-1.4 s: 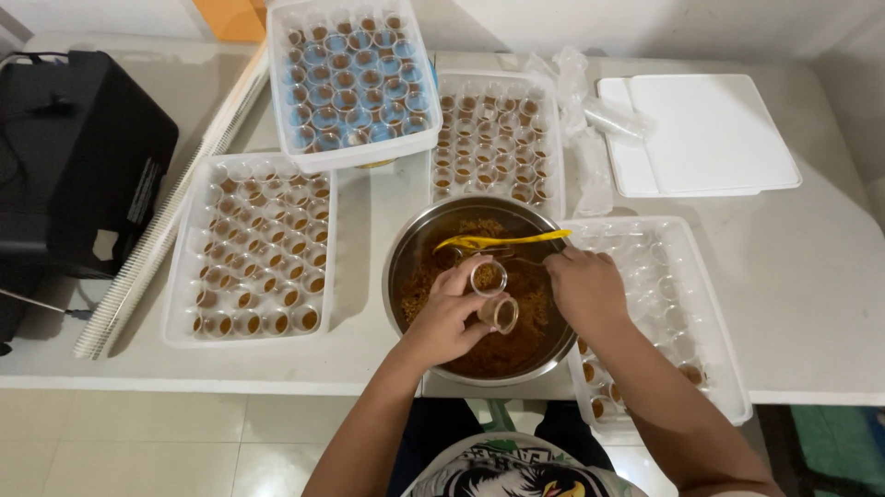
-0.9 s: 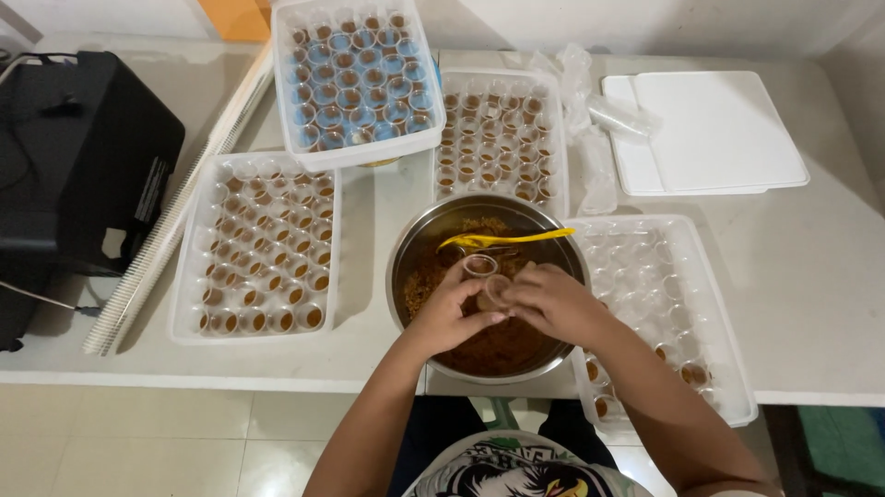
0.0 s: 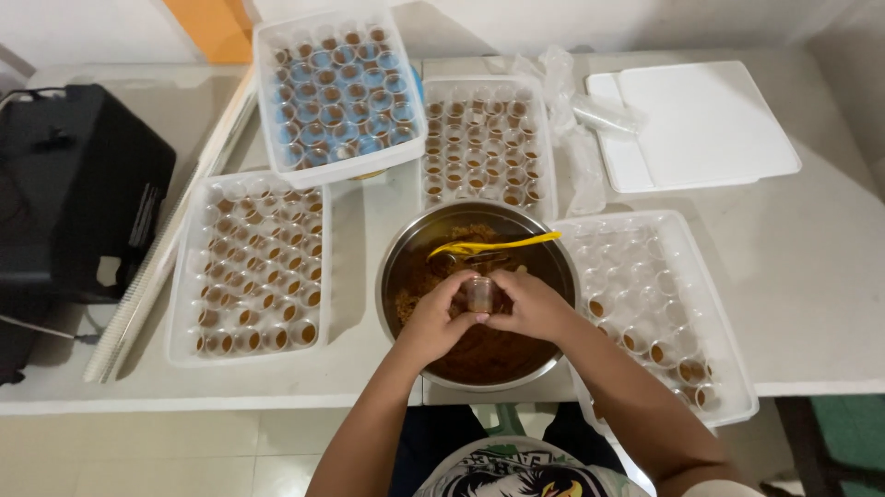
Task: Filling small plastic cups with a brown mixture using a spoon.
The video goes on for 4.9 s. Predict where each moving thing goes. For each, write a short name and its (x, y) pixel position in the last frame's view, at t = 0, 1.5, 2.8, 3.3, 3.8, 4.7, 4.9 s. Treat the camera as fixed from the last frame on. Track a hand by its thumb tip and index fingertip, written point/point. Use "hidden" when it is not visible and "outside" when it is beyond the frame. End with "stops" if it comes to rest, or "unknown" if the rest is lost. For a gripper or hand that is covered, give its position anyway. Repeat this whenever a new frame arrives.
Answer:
clear plastic cup with brown mixture: (478, 300) (474, 286) (685, 331) hidden hidden hidden hidden
crumb-smeared clear plastic cup: (478, 289) (457, 273) (453, 271) stops
left hand: (485, 317)/(476, 274) (484, 312)/(484, 284) (473, 297)/(473, 280) stops
right hand: (486, 323)/(485, 287) (499, 296)/(489, 280) (681, 315)/(682, 312) (673, 321)/(673, 324) (674, 320)/(676, 316) (663, 307)/(669, 308) (706, 310)/(710, 310)

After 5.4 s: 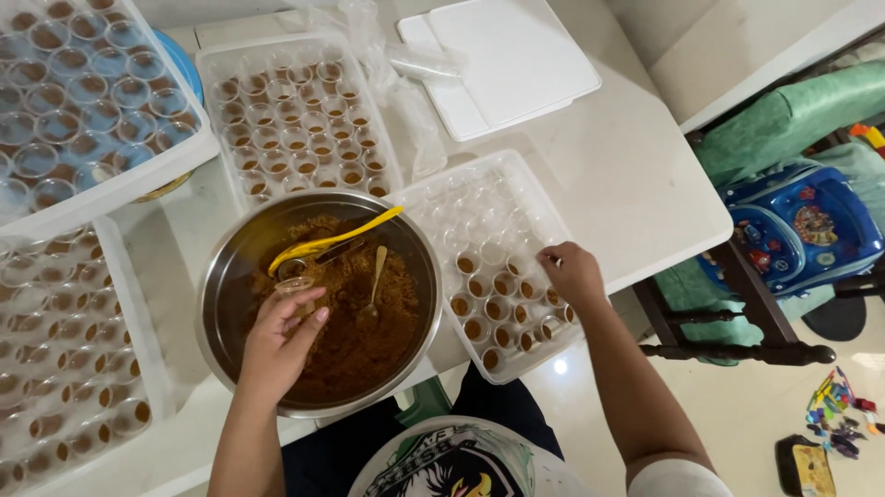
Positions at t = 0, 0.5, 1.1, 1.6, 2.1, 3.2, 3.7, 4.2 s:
crumb-smeared clear plastic cup: (293, 290) (293, 290) (292, 290) (304, 291) (297, 288) (304, 285) (264, 288) (261, 285)
small clear plastic cup: hidden hidden hidden hidden hidden (496, 247) (292, 300) (292, 297)
left hand: (324, 312)/(322, 291) (325, 314)/(323, 292) (323, 312)/(323, 291) (334, 315)/(333, 294) (324, 311)/(324, 292) (335, 316)/(330, 289) (321, 312)/(298, 288) (318, 312)/(297, 286)
right hand: (538, 259)/(543, 258) (524, 256)/(530, 255) (550, 250)/(552, 252) (741, 307)/(752, 299) (620, 269)/(624, 253) (488, 256)/(485, 248) (377, 263)/(374, 255) (364, 311)/(359, 312)

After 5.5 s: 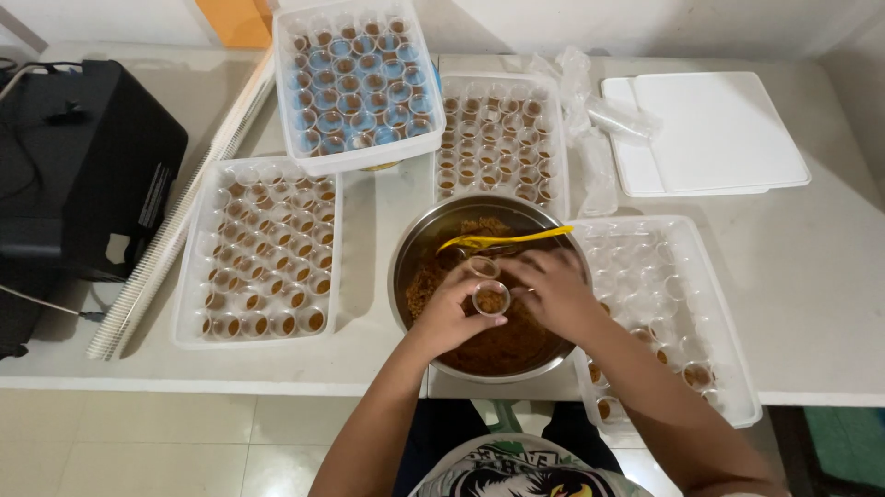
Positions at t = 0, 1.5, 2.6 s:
crumb-smeared clear plastic cup: (481, 269) (498, 293) hidden
right hand: (532, 289)/(516, 262) (505, 326)/(510, 281) (526, 293)/(512, 277)

